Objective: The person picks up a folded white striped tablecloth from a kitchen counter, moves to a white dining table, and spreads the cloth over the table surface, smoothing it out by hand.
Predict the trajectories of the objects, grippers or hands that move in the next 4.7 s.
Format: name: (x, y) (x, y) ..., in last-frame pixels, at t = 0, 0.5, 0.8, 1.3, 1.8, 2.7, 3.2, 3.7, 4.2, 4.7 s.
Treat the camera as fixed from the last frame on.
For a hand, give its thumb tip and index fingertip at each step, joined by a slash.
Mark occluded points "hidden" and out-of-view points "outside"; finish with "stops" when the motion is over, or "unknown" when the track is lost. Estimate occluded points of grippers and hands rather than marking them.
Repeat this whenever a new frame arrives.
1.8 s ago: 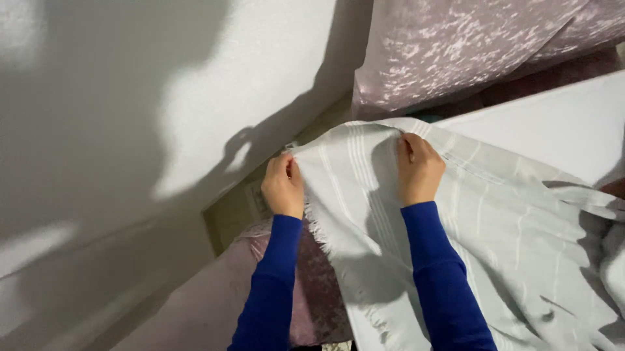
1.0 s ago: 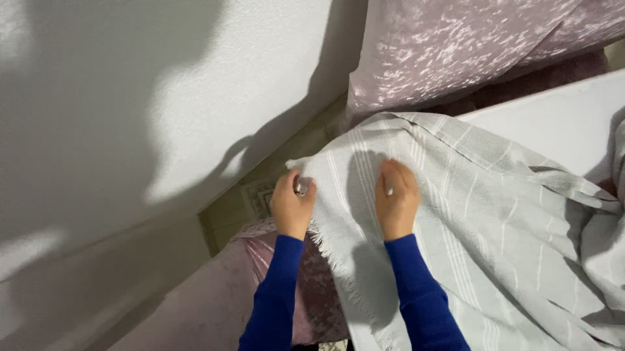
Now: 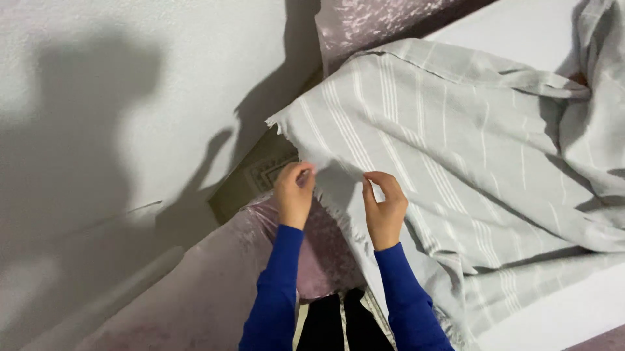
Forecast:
white striped tablecloth: (522, 146) (522, 146) (522, 146) (522, 146) (466, 179) (462, 227) (447, 225) (451, 218) (449, 205) (455, 216)
left hand: (311, 172)/(312, 167) (396, 257)/(400, 256) (437, 304)/(443, 301) outside/(475, 350) outside outside outside outside outside outside
right hand: (368, 181)/(364, 176) (428, 265)/(427, 263) (466, 315)/(466, 313) outside (483, 348)/(499, 340) outside outside outside outside outside

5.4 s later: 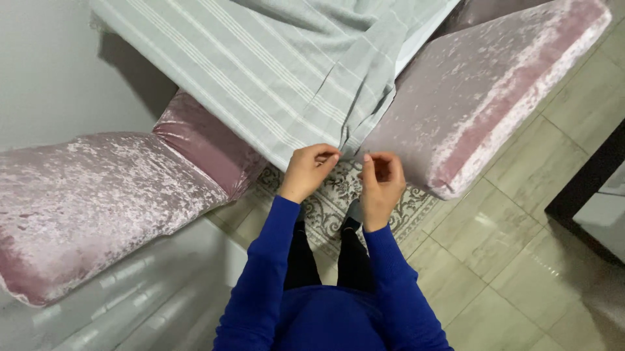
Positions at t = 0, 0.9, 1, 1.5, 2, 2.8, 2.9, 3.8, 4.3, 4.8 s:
left hand: (337, 156)/(341, 151) (508, 57)/(514, 54) (526, 31)/(532, 28) outside outside outside outside outside outside outside
right hand: (368, 155)/(371, 157) (575, 54)/(568, 56) (597, 24)/(589, 28) outside outside outside outside outside outside outside

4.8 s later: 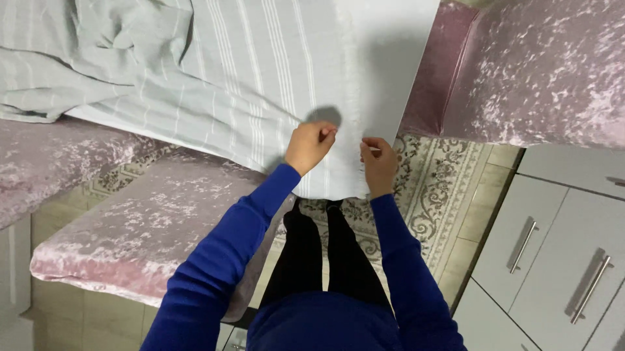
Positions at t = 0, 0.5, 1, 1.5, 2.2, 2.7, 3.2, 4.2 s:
white striped tablecloth: (156, 49) (174, 56) (184, 70) (199, 78) (206, 78) (196, 89) (175, 45) (175, 45)
left hand: (333, 134)/(336, 132) (318, 166)/(320, 161) (310, 184)/(312, 169) (288, 170)/(295, 162) (291, 188)/(297, 185) (293, 205)/(298, 202) (311, 184)/(313, 180) (324, 119)/(325, 113)
right hand: (364, 145)/(365, 142) (352, 165)/(364, 159) (382, 163)/(383, 163) (435, 175)/(440, 175) (430, 182)/(433, 181) (419, 196)/(421, 195) (372, 191)/(372, 189) (366, 112)/(367, 110)

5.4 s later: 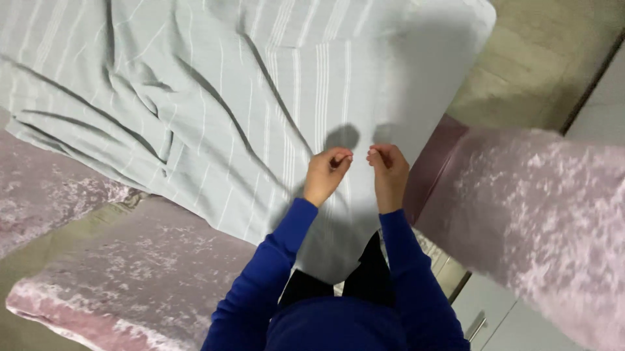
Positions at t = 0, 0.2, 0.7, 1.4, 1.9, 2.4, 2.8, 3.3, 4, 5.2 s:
white striped tablecloth: (186, 83) (186, 83) (186, 83) (225, 92) (254, 61) (258, 27) (255, 19) (274, 9) outside outside
left hand: (351, 159)/(352, 154) (365, 136)/(363, 133) (384, 107)/(371, 99) (436, 106)/(433, 100) (446, 92)/(448, 86) outside outside outside outside outside
right hand: (372, 150)/(372, 148) (384, 124)/(385, 119) (392, 92)/(391, 85) (443, 70)/(446, 78) (472, 74)/(484, 65) (461, 3)/outside outside outside outside outside

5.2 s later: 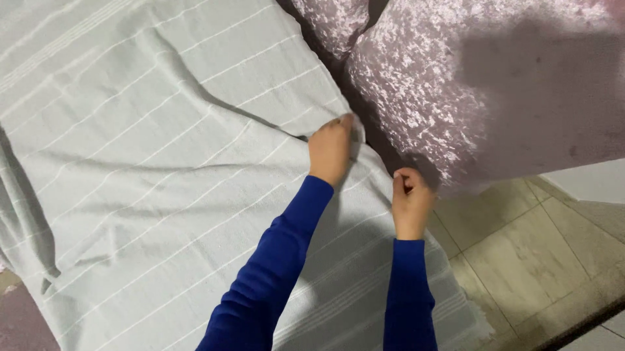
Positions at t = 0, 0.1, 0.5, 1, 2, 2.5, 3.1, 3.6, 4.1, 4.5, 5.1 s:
white striped tablecloth: (190, 171) (196, 163) (208, 152) (206, 156) (215, 209) (230, 218) (224, 241) (224, 250) (201, 267) (158, 299) (137, 342)
left hand: (344, 130)/(347, 124) (360, 121)/(365, 110) (401, 107)/(407, 98) (390, 153)/(392, 147) (396, 265)/(396, 260) (418, 272)/(417, 270) (404, 341)/(411, 320) outside/(414, 342) outside outside outside
right hand: (395, 176)/(396, 173) (390, 175)/(398, 169) (420, 179)/(420, 186) (410, 195)/(418, 186) (462, 298)/(462, 293) (489, 319)/(490, 316) outside outside outside outside outside

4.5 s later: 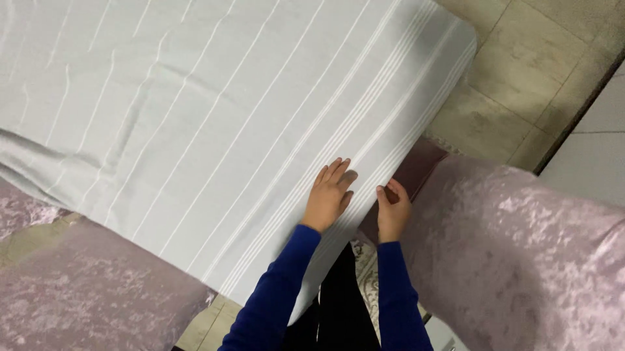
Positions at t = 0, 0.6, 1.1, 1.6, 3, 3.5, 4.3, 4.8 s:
white striped tablecloth: (181, 98) (199, 130) (212, 141) (240, 167) (275, 182) (282, 182) (259, 150) (259, 150)
left hand: (350, 194)/(356, 176) (307, 272)/(313, 255) (295, 308)/(298, 291) (291, 324)/(292, 310) outside/(177, 343) outside/(176, 348) outside outside
right hand: (377, 185)/(390, 181) (330, 260)/(341, 253) (307, 293)/(320, 285) (298, 306)/(305, 305) (317, 324)/(324, 321) (328, 326)/(334, 324) outside outside

